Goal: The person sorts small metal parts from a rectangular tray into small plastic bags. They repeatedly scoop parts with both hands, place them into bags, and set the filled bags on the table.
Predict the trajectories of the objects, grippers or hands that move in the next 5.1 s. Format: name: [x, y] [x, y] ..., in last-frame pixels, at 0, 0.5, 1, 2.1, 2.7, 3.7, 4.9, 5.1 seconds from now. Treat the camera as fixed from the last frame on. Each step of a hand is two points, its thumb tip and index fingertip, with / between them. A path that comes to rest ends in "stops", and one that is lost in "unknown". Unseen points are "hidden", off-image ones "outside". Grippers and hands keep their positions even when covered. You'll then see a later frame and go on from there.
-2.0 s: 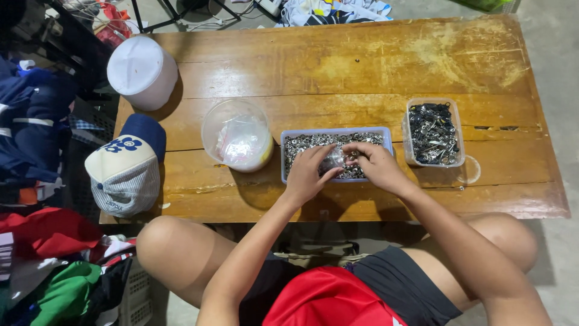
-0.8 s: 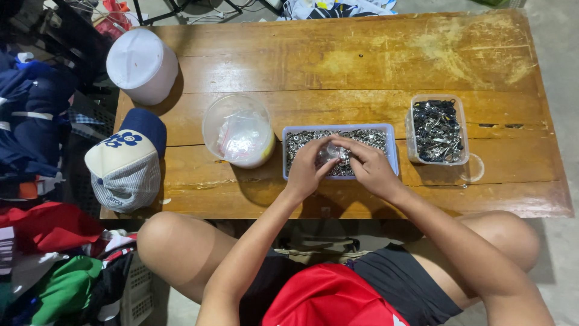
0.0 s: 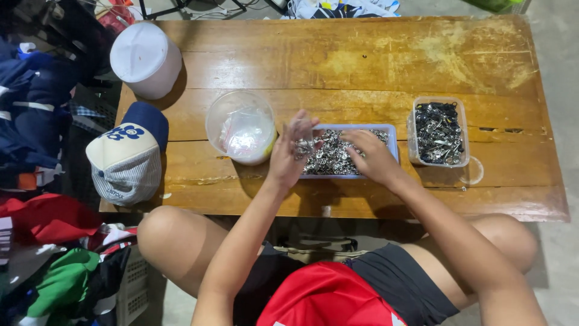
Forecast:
small clear zip bag of metal parts: [304, 140] [300, 135] [306, 143] [333, 150] [333, 152] [326, 159] [338, 147] [341, 147]
left hand: [286, 125]/[305, 109] [317, 151]/[303, 113] [305, 139]/[313, 116] [341, 161]/[336, 131] [342, 162]/[337, 135] [342, 160]/[331, 140] [336, 164]/[334, 156] [339, 161]/[336, 147]
right hand: [347, 148]/[339, 138] [348, 160]/[343, 156] [350, 153]/[345, 151] [359, 139]/[357, 126] [350, 147]/[339, 141] [326, 183]/[322, 155] [339, 162]/[342, 158] [342, 162]/[344, 160]

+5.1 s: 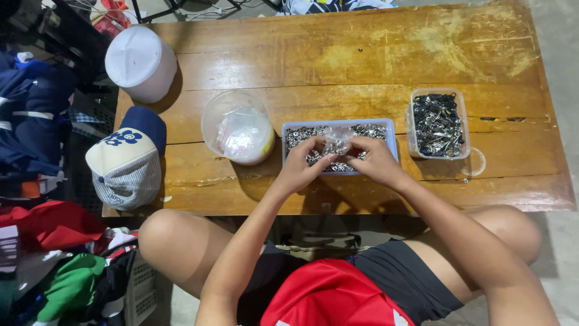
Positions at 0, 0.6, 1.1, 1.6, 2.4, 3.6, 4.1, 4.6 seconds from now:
small clear zip bag of metal parts: [337, 143] [333, 143] [339, 145] [338, 147] [329, 152] [324, 145] [319, 134] [313, 134]
left hand: [335, 157]/[332, 144] [333, 154]/[329, 148] [337, 160]/[333, 150] [337, 158]/[333, 154] [329, 164]/[322, 158] [324, 158]/[319, 149] [318, 148]/[316, 142] [318, 149]/[311, 137]
right hand: [339, 159]/[341, 156] [342, 156]/[340, 151] [340, 158]/[336, 153] [342, 159]/[340, 156] [333, 168]/[330, 160] [355, 118]/[349, 109] [370, 61]/[367, 61] [374, 77]/[376, 79]

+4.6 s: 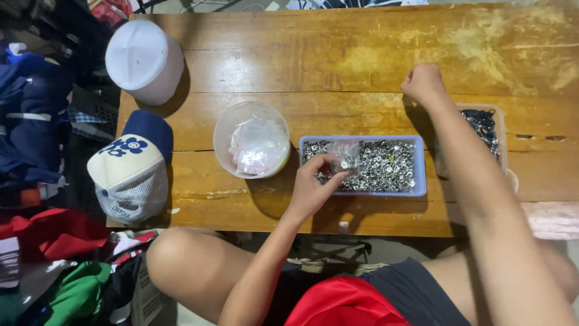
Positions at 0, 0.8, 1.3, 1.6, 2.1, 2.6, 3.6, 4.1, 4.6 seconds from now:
small clear zip bag of metal parts: [344, 157] [346, 140] [328, 98] [328, 86] [326, 79] [326, 76] stops
left hand: [349, 175]/[342, 160] [339, 170]/[319, 144] [343, 182]/[327, 154] [342, 181]/[328, 155] [342, 182]/[329, 156] [343, 183]/[331, 157] [339, 178]/[330, 156] [334, 187]/[333, 171] [265, 144]/[255, 129]
right hand: [406, 82]/[408, 84] [360, 138]/[353, 134] [336, 93]/[334, 88] [336, 81]/[334, 77] [337, 78]/[341, 65] [324, 89]/[324, 78] [335, 63]/[332, 56] [355, 101]/[347, 80] [413, 180]/[407, 160]

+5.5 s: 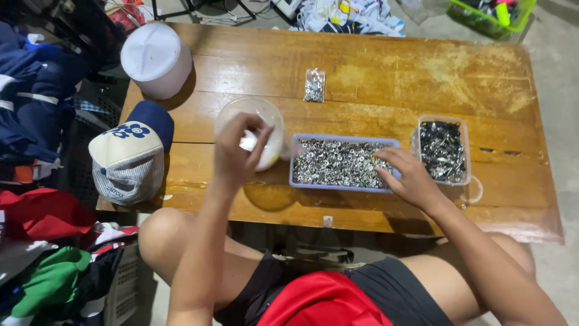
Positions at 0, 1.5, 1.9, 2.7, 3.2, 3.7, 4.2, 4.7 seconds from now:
small clear zip bag: [282, 145] [345, 169] [348, 168] [353, 160] [344, 179] [346, 176] [340, 175] [339, 174]
left hand: [272, 127]/[264, 128] [332, 163]/[323, 164] [338, 171]/[331, 165] [336, 169]/[331, 148] [349, 191]/[352, 159] [353, 188]/[352, 161] [339, 174]/[341, 173] [344, 181]/[344, 160]
right hand: [377, 170]/[373, 156] [355, 174]/[357, 180] [362, 170]/[361, 176] [363, 171]/[362, 173] [350, 188]/[349, 188] [354, 182]/[354, 165] [360, 178]/[362, 159] [354, 188]/[355, 169]

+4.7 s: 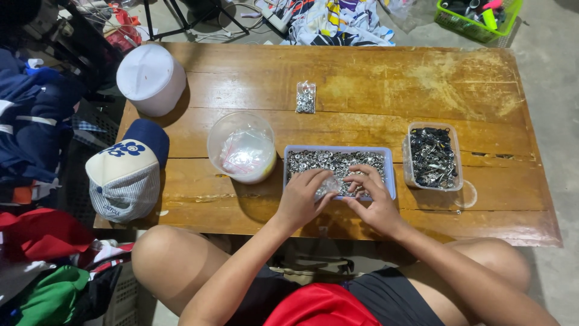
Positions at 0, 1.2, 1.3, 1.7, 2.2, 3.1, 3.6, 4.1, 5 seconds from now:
small clear zip bag: [328, 186] [300, 161] [298, 160] [300, 164] [309, 170] [329, 181] [328, 181] [308, 166] [312, 174]
left hand: [334, 191]/[333, 171] [308, 166]/[306, 149] [301, 162]/[303, 147] [312, 168]/[306, 149] [326, 180]/[313, 150] [337, 190]/[332, 164] [336, 190]/[331, 164] [322, 176]/[309, 151] [326, 184]/[312, 157]
right hand: [344, 198]/[344, 180] [350, 186]/[349, 169] [350, 185]/[349, 168] [353, 175]/[351, 172] [357, 171]/[349, 165] [341, 178]/[334, 172] [345, 182]/[331, 175] [334, 188]/[326, 176] [341, 176]/[335, 173]

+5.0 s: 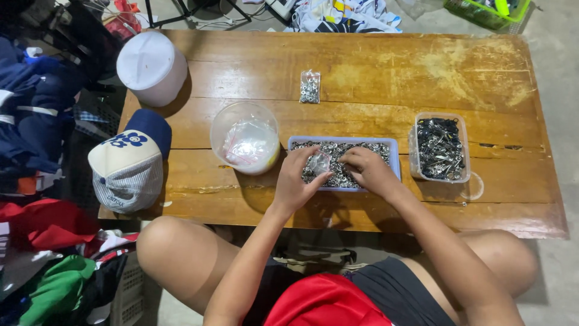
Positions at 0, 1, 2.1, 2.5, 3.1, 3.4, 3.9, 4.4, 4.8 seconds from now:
small clear zip bag: [318, 164] [327, 166] [326, 170] [326, 169] [302, 149] [298, 153] stops
left hand: [332, 175]/[318, 147] [338, 176]/[327, 148] [337, 179]/[329, 151] [338, 179]/[329, 151] [298, 154]/[303, 131] [279, 145]/[296, 131] [317, 167]/[296, 131] [303, 163]/[296, 131] [290, 148]/[298, 131]
right hand: [347, 167]/[340, 163] [340, 158]/[333, 152] [339, 164]/[327, 159] [342, 161]/[327, 151] [336, 176]/[323, 165] [334, 172]/[327, 162] [351, 160]/[345, 160] [323, 178]/[317, 167] [325, 180]/[326, 170]

